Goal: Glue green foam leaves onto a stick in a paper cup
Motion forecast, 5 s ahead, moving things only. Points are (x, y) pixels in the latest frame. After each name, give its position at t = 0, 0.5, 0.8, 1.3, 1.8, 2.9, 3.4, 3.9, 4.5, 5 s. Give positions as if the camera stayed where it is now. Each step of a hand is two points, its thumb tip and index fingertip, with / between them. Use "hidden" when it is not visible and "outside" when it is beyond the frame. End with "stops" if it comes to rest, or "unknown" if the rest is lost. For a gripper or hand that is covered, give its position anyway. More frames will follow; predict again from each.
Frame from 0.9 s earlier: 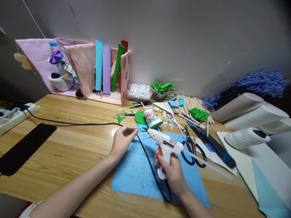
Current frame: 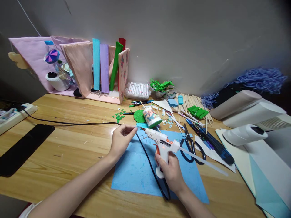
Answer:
white hot glue gun: (164, 145) (163, 146) (163, 146) (111, 127) (79, 120) (80, 117) stops
printed paper cup with wooden stick: (151, 117) (151, 117) (151, 117) (151, 117) (151, 117) (159, 117) (148, 137) (149, 140) (149, 141) (152, 141)
small light blue piece: (138, 128) (138, 128) (138, 128) (57, 113) (25, 144) (127, 117) (131, 118) (136, 123) (137, 125) hidden
left hand: (138, 129)/(136, 129) (138, 128)/(136, 128) (137, 128)/(135, 128) (56, 116)/(55, 115) (12, 152)/(15, 145) (127, 118)/(125, 117) (131, 120)/(129, 119) (134, 124)/(134, 122) (134, 126)/(136, 123) (136, 129)/(136, 126)
right hand: (156, 152)/(155, 159) (155, 153)/(155, 160) (155, 153)/(154, 159) (102, 138)/(102, 135) (77, 132)/(79, 128) (164, 125)/(161, 131) (156, 148)/(154, 155) (154, 151)/(154, 160) (155, 151)/(152, 159) (159, 149)/(156, 160)

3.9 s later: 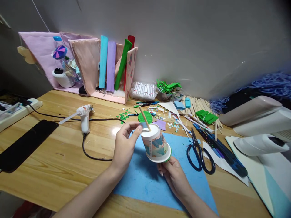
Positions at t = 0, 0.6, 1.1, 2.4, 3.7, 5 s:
printed paper cup with wooden stick: (156, 144) (156, 145) (160, 146) (162, 146) (166, 148) (164, 145)
left hand: (142, 126)/(141, 124) (142, 128)/(143, 125) (144, 132)/(144, 129) (144, 131)/(147, 127) (150, 136)/(154, 137) (147, 132)/(148, 130)
right hand: (161, 157)/(160, 165) (162, 157)/(158, 165) (167, 155)/(162, 166) (170, 155)/(169, 167) (175, 158)/(171, 166) (178, 157)/(170, 160)

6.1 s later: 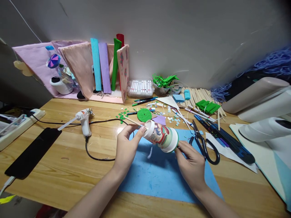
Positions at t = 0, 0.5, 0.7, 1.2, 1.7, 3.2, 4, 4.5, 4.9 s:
left hand: (145, 127)/(145, 125) (142, 126)/(142, 126) (143, 127)/(142, 127) (142, 127)/(140, 128) (143, 127)/(142, 128) (142, 125)/(143, 122) (144, 128)/(144, 126) (141, 126)/(140, 129) (144, 126)/(145, 125)
right hand: (174, 146)/(168, 143) (171, 146)/(170, 155) (171, 146)/(171, 155) (170, 147)/(171, 157) (171, 147)/(168, 153) (170, 146)/(167, 152) (171, 147)/(174, 160) (169, 147)/(170, 157) (167, 150)/(165, 158)

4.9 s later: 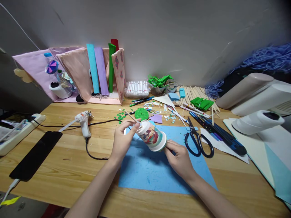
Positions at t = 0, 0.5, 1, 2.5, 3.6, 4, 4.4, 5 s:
right hand: (163, 146)/(161, 154) (163, 147)/(161, 155) (160, 148)/(160, 158) (162, 148)/(163, 158) (162, 150)/(162, 159) (161, 149)/(158, 155) (165, 147)/(168, 159) (160, 150)/(158, 158)

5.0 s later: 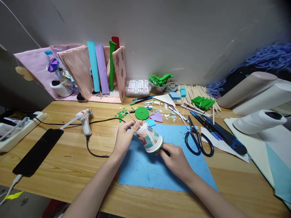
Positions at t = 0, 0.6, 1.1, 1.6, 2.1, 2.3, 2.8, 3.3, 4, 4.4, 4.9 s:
white hot glue gun: (85, 119) (85, 119) (85, 119) (85, 119) (83, 121) (78, 120) (166, 131) (192, 142) (174, 143) (170, 142) (170, 142)
printed paper cup with wooden stick: (149, 137) (146, 132) (139, 134) (145, 141) (145, 141) (145, 141) (145, 141) (134, 121) (128, 129) (129, 131) (131, 132)
left hand: (139, 122)/(142, 123) (153, 140)/(149, 129) (142, 134)/(139, 129) (90, 135)/(88, 136) (86, 131)/(88, 133) (81, 135)/(81, 135) (125, 146)/(122, 132) (138, 128)/(130, 120) (124, 120)/(130, 130) (127, 121)/(131, 130) (129, 123)/(130, 134)
right hand: (160, 149)/(158, 156) (152, 155)/(150, 163) unknown

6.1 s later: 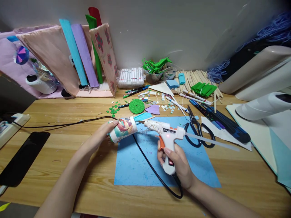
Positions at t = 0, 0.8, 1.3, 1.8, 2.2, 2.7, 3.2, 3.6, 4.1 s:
white hot glue gun: (168, 136) (169, 123) (116, 124) (67, 124) stops
printed paper cup with wooden stick: (123, 129) (92, 111) outside (107, 134) (151, 126) (157, 142) (157, 148) (156, 150) (157, 152)
small light blue piece: hidden hidden hidden (93, 105) (149, 123) (176, 131) (179, 135) (178, 137) (178, 138)
left hand: (119, 120)/(123, 127) (82, 109)/(96, 112) unknown
right hand: (163, 145)/(158, 149) (161, 141)/(149, 138) unknown

